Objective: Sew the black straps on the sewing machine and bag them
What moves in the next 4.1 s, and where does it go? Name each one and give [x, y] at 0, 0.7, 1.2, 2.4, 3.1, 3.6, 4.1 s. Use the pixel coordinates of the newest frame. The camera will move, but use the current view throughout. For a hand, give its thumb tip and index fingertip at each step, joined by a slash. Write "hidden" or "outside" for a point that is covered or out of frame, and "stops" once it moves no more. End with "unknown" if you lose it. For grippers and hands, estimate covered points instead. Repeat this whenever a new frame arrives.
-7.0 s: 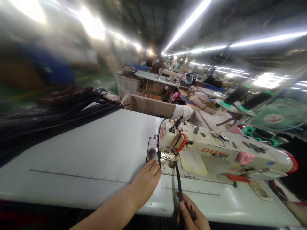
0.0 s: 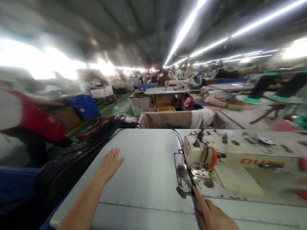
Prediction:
black strap: [190, 174] [195, 184] [193, 182] [172, 130] [159, 145] [157, 155] [169, 160]
left hand: [123, 159]/[119, 150] [191, 198]/[195, 184] [197, 203]/[198, 187] [185, 168]/[190, 166] [181, 170]/[184, 171] [184, 181]/[186, 178] [191, 190]/[191, 180]
right hand: [208, 212]/[194, 187] [211, 219]/[195, 190] [215, 217]/[207, 204] [220, 225]/[208, 210] outside/[210, 214] outside/[209, 212] outside/[211, 217]

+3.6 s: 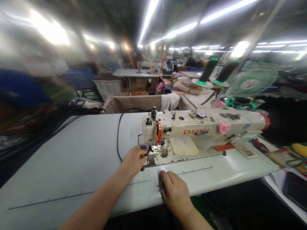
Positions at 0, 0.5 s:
black strap: [118, 137] [131, 140]
left hand: [145, 156]/[147, 153] [150, 162]/[151, 154]

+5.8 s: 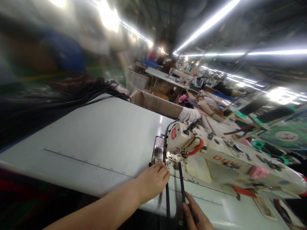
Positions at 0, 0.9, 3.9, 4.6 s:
black strap: [165, 160] [165, 159] [155, 128] [131, 140]
black strap: [182, 187] [179, 191] [168, 168] [168, 166]
small thread snips: hidden hidden [171, 180] [148, 161]
left hand: [166, 177]/[169, 172] [161, 173]/[166, 172] [156, 135]/[154, 139] [135, 159]/[132, 156]
right hand: [183, 204]/[181, 193] [181, 202]/[177, 190] [172, 182]/[169, 178] [151, 157]/[143, 167]

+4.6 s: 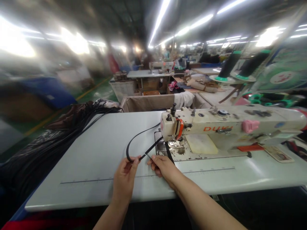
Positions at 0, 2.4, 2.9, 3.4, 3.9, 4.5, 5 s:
black strap: [169, 154] [168, 151] [169, 154] [172, 167] [171, 166] [168, 156] [164, 145]
right hand: [151, 153]/[149, 164] [177, 170]/[170, 157] [178, 176]/[171, 160] [182, 171]/[181, 160] [190, 169]/[186, 160] [191, 171]/[185, 162] [192, 172]/[185, 164]

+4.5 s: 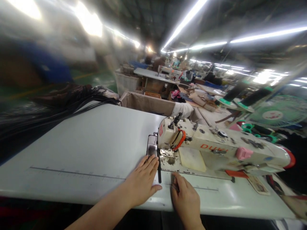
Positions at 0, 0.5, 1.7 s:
black strap: [159, 163] [157, 151] [157, 150]
left hand: [162, 186]/[160, 162] [160, 175]/[160, 161] [159, 144]/[162, 143]

